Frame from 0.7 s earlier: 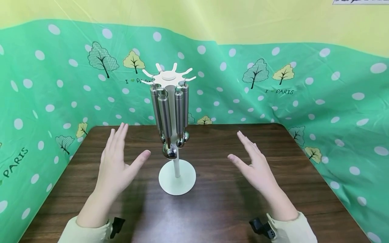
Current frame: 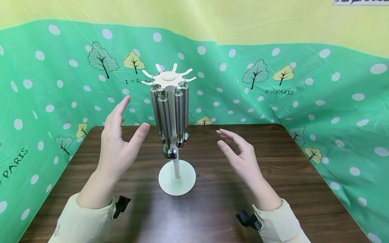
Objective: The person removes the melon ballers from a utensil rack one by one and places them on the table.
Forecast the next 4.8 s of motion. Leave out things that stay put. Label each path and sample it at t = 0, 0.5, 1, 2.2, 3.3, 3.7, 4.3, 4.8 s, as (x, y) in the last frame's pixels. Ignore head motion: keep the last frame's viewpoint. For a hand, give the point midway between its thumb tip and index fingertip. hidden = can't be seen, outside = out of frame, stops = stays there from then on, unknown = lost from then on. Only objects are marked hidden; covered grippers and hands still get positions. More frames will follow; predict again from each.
medium round steel melon baller: (186, 113) (186, 113) (186, 113) (186, 114) (206, 114) (214, 120) (219, 135) (216, 149)
left hand: (143, 109) (147, 89) (151, 76) (152, 73) (149, 72) (149, 72) (148, 74) (148, 75)
right hand: (225, 137) (214, 130) (200, 127) (190, 134) (208, 133) (216, 138) (222, 150) (220, 162)

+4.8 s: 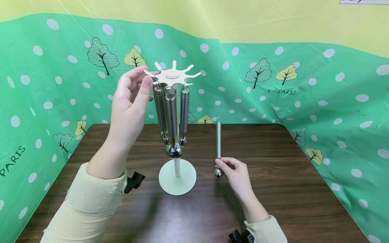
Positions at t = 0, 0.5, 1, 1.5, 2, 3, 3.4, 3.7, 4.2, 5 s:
medium round steel melon baller: (219, 148) (214, 158) (212, 166) (210, 173) stops
right hand: (223, 162) (219, 170) (217, 177) (216, 182) (215, 183) (216, 181) (216, 170) (214, 163) (209, 150) (195, 126)

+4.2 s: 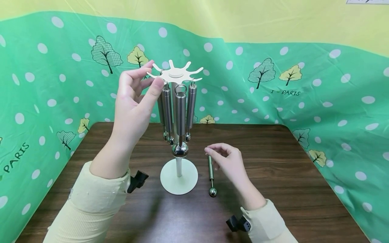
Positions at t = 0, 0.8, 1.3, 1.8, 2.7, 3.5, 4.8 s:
oval steel melon baller: (191, 111) (191, 111) (191, 113) (196, 112) (213, 116) (224, 137) (223, 162)
right hand: (213, 150) (199, 125) (197, 126) (200, 125) (215, 130) (227, 146) (227, 167)

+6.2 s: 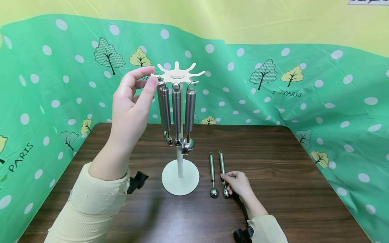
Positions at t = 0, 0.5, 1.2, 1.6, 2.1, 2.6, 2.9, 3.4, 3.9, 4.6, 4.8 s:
left hand: (159, 74) (159, 73) (159, 73) (159, 73) (159, 73) (160, 74) (162, 76) (162, 76) (157, 70) (156, 66) (157, 66)
right hand: (229, 177) (229, 178) (230, 178) (232, 171) (227, 157) (217, 147) (211, 139) (201, 131) (197, 128) stops

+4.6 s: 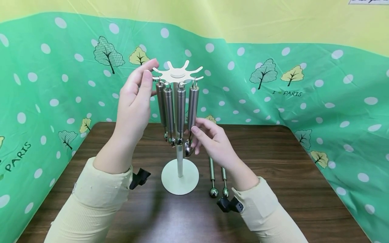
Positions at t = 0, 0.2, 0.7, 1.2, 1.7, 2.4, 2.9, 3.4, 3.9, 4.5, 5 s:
large steel melon baller: (192, 117) (193, 118) (201, 118) (209, 119) (219, 125) (232, 138) (236, 148) (237, 158) (237, 166) (236, 170) (234, 171)
left hand: (159, 64) (159, 65) (159, 67) (159, 68) (160, 70) (161, 73) (161, 76) stops
right hand: (196, 127) (197, 127) (204, 127) (212, 128) (224, 131) (238, 141) (242, 149) (244, 157) (244, 162) (243, 167) (241, 169)

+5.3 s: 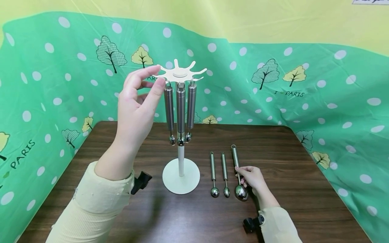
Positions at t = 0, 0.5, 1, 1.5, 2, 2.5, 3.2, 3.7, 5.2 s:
small steel melon baller: (191, 111) (191, 111) (191, 111) (191, 111) (191, 111) (191, 111) (191, 111) (191, 111) (205, 113)
left hand: (167, 74) (167, 74) (165, 73) (163, 68) (160, 66) (159, 63) (162, 66) (160, 66) (159, 67)
right hand: (243, 170) (244, 172) (244, 170) (246, 162) (237, 152) (227, 146) (213, 134) (204, 128) (208, 131)

